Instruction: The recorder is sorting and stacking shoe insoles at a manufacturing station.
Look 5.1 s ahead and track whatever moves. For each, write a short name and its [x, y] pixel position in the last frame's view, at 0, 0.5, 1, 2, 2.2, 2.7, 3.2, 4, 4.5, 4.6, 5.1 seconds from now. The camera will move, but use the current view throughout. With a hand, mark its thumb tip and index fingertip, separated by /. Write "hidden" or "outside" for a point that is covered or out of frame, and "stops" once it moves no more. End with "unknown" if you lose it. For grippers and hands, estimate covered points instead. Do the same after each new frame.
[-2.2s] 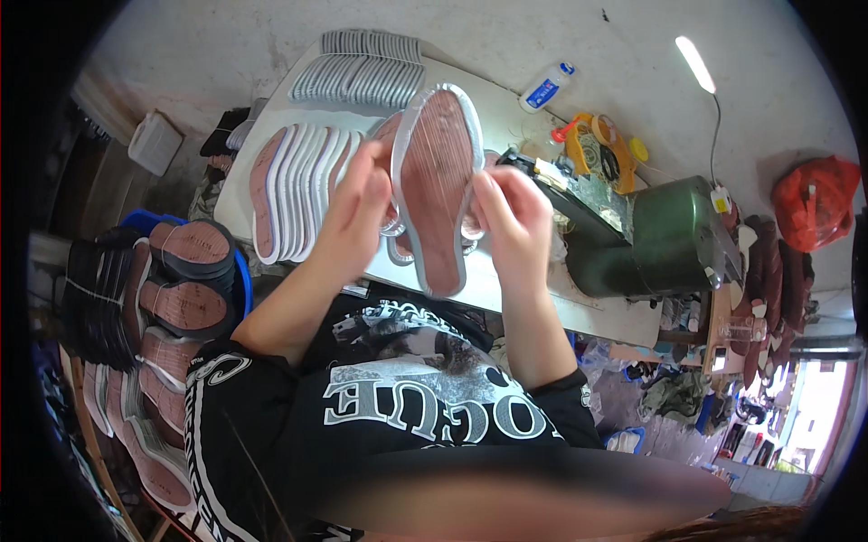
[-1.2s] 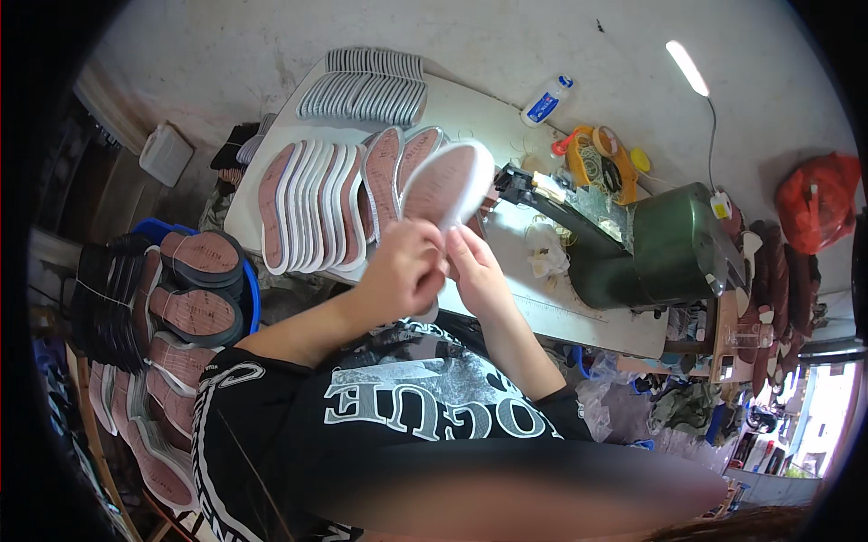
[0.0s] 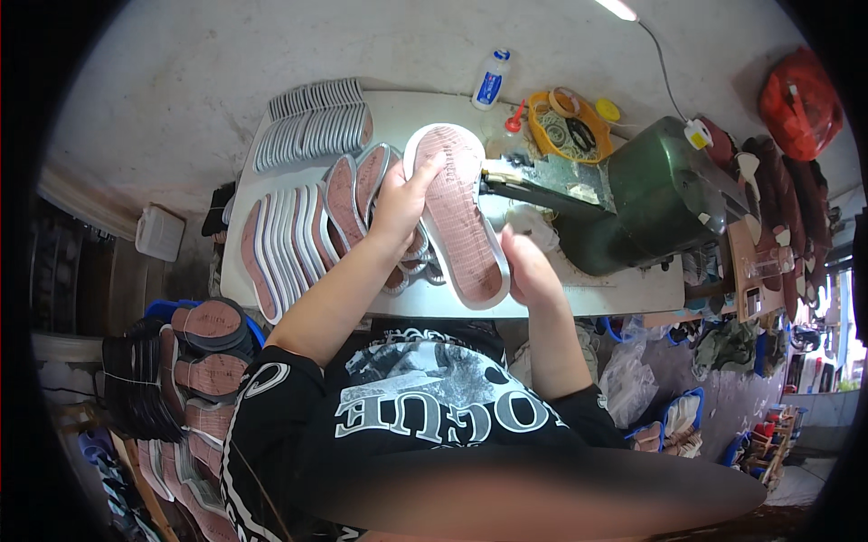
pink insole with silver trim: [457, 217] [488, 189] [481, 168] [434, 173] [427, 191] [491, 208] [477, 167] [475, 157] [436, 170] [427, 179] [479, 219]
left hand: [442, 160]/[447, 156] [477, 131]/[482, 133] [479, 158]/[491, 133] [478, 166]/[460, 171] [482, 161]/[468, 173] [498, 159]/[458, 185] [477, 161]/[462, 154] [479, 153]/[474, 141] [467, 164]/[425, 155] [466, 166]/[424, 161] [483, 166]/[448, 195]
right hand: [492, 237]/[469, 249] [502, 232]/[478, 237] [496, 185]/[470, 186] [502, 167]/[474, 171] [496, 168]/[473, 176] [487, 259]/[469, 251] [490, 188]/[472, 184] [497, 174]/[469, 177] [503, 166]/[474, 172] [503, 164]/[474, 170] [473, 221]/[463, 215]

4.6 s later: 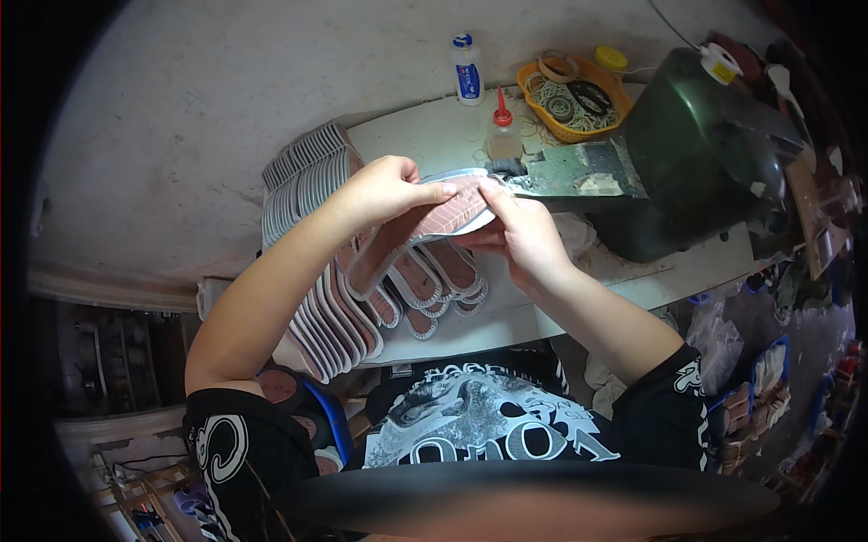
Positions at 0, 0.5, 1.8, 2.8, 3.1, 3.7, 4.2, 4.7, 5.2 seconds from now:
pink insole with silver trim: [414, 225] [481, 252] [400, 264] stops
pink insole with silver trim: hidden hidden [346, 299] [386, 314] [436, 330] [438, 232] [487, 209] [467, 185] [415, 215]
left hand: [454, 193]/[413, 197] [471, 189]/[444, 232] [364, 308]/[343, 300] [358, 291]/[356, 268] [422, 280]/[437, 257] [400, 171]/[410, 164] [462, 138]/[471, 141] [465, 188]/[471, 163] [468, 189]/[449, 196]
right hand: [490, 182]/[463, 196] [474, 259]/[466, 250] [407, 342]/[412, 319] [421, 368]/[408, 341] [445, 320]/[434, 311] [472, 291]/[458, 302] [504, 259]/[476, 272] [483, 202]/[452, 219] [494, 186]/[463, 202]

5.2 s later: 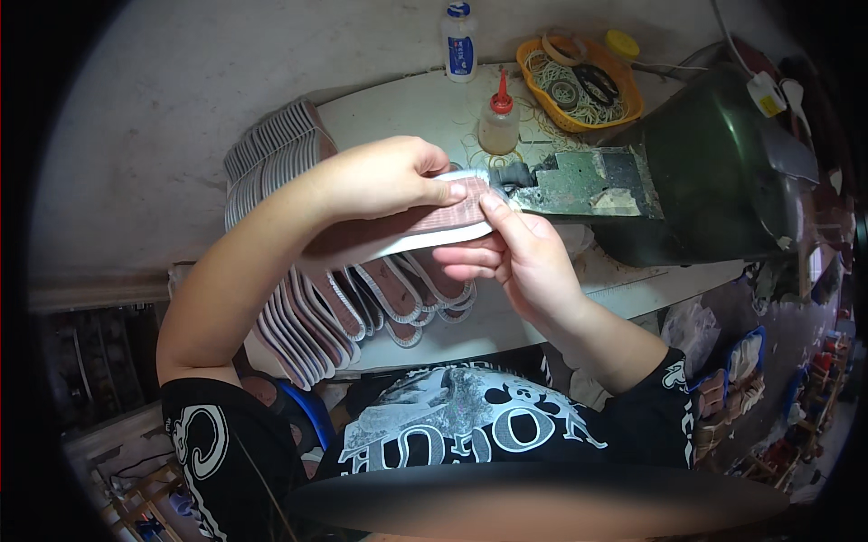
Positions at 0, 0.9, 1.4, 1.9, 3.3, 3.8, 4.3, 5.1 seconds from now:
pink insole with silver trim: [400, 224] [488, 247] [458, 204] [462, 185] [474, 235] [471, 182] [350, 266] [341, 252]
pink insole with silver trim: hidden hidden hidden hidden hidden hidden [313, 294] [313, 327]
left hand: [464, 196]/[438, 197] [478, 173]/[425, 223] [462, 186]/[455, 182] [472, 183]/[485, 146] [469, 205]/[435, 224] [449, 126]/[428, 161] [338, 291]/[309, 284] [315, 338]/[255, 293]
right hand: [496, 195]/[456, 208] [504, 308]/[484, 295] [481, 219]/[456, 217] [476, 218]/[448, 223] [481, 212]/[468, 218] [488, 227]/[472, 238] [366, 334]/[364, 316] [376, 366]/[365, 322]

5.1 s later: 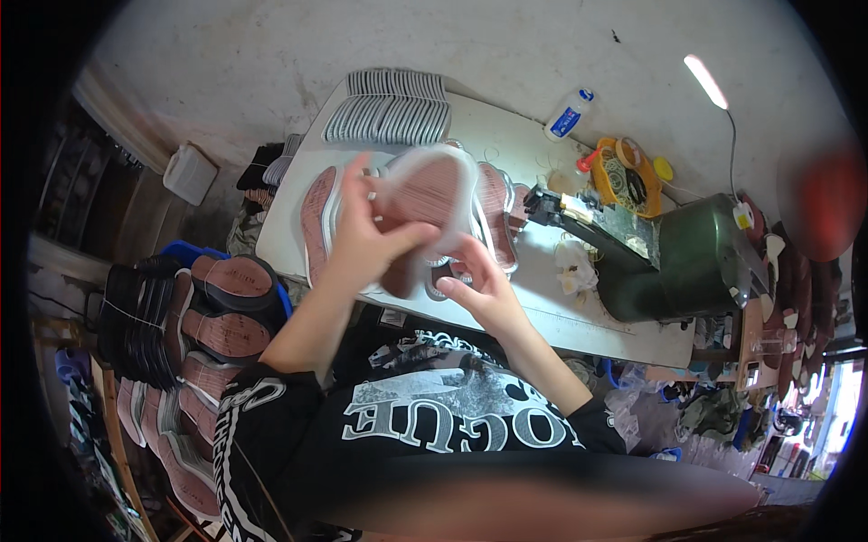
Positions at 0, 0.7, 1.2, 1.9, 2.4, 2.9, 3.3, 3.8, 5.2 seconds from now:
pink insole with silver trim: [457, 211] [478, 214] stops
pink insole with silver trim: [420, 217] [523, 267] [540, 223] [512, 243] [541, 225] [554, 214] [546, 201] [520, 189] [542, 212]
left hand: [427, 222]/[379, 166] [547, 206]/[549, 194] [543, 155]/[539, 152] [534, 186]/[535, 177] [553, 170]/[549, 163] [562, 162]/[559, 164] [555, 193]/[564, 177] [559, 194]/[534, 180] [556, 179]/[538, 183]
right hand: [445, 278]/[448, 244] [547, 287]/[520, 286] [575, 258]/[549, 262] [532, 257]/[520, 271] [571, 209]/[555, 214] [571, 253]/[545, 255] [572, 217]/[549, 211] [578, 206]/[550, 205] [564, 224]/[548, 223]

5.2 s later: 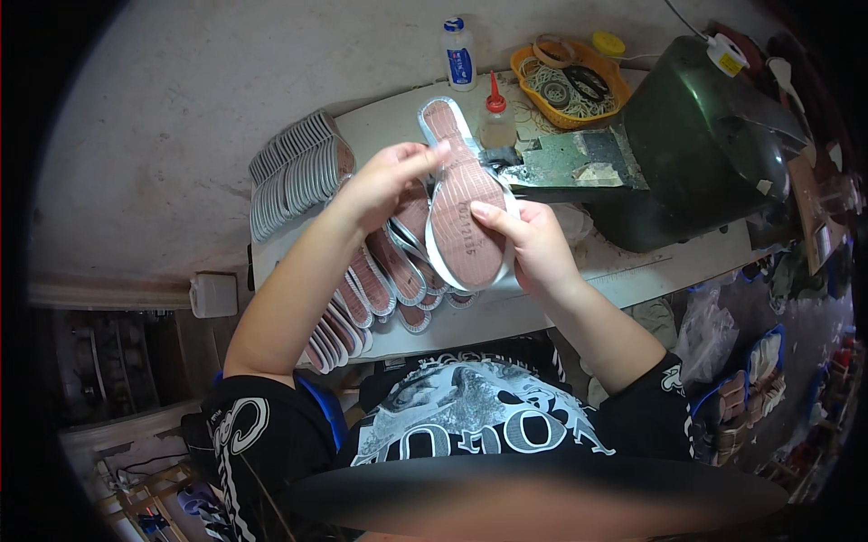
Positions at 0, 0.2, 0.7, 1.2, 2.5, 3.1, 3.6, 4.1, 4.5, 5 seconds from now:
pink insole with silver trim: [464, 196] [462, 195] [460, 186] [433, 187] [414, 198] [352, 248] stops
pink insole with silver trim: hidden hidden hidden hidden hidden [291, 314] [340, 314] [440, 311] [452, 244] [483, 204]
left hand: [449, 155]/[446, 164] [459, 176]/[459, 176] [455, 177]/[469, 139] [438, 178]/[422, 163] [349, 131]/[374, 162] [284, 298]/[271, 308] [319, 309]/[300, 274] [417, 268]/[418, 229] [415, 191]/[413, 176] [448, 143]/[446, 140]
right hand: [482, 208]/[469, 212] [479, 214]/[459, 219] [464, 208]/[446, 213] [473, 184]/[449, 196] [436, 262]/[432, 265] [417, 323]/[420, 310] [402, 342]/[393, 307] [451, 290]/[438, 269] [456, 211]/[468, 233] [502, 265]/[484, 277]

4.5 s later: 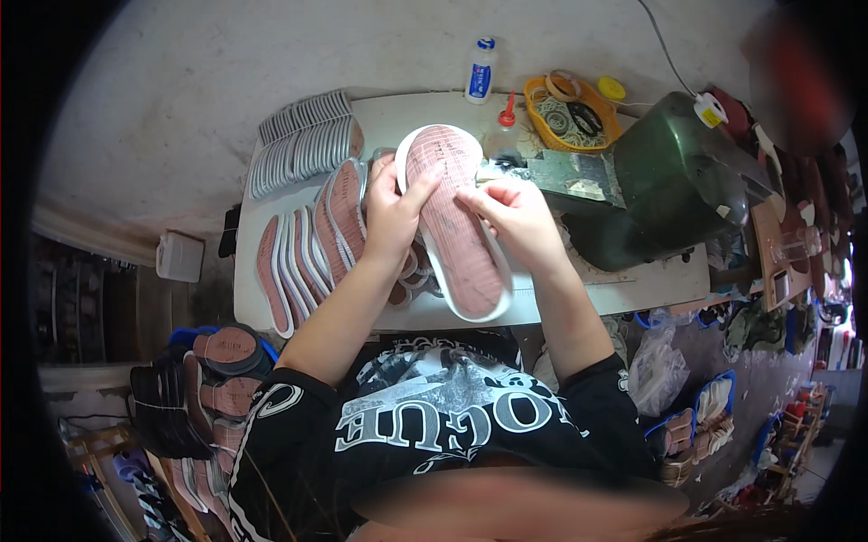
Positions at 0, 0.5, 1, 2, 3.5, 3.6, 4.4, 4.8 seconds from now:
pink insole with silver trim: [454, 224] [486, 196] [470, 161] [406, 202] [465, 191] [465, 187] [462, 169] [447, 166]
left hand: [433, 171]/[430, 160] [465, 140]/[461, 139] [480, 119]/[466, 91] [470, 167]/[446, 180] [465, 121]/[446, 148] [467, 117]/[451, 144] [472, 154]/[470, 146] [455, 153]/[436, 149]
right hand: [467, 193]/[471, 216] [498, 246]/[477, 258] [482, 193]/[454, 205] [492, 173]/[466, 186] [491, 207]/[477, 213] [489, 199]/[475, 206] [486, 181]/[462, 185] [496, 170]/[466, 181]

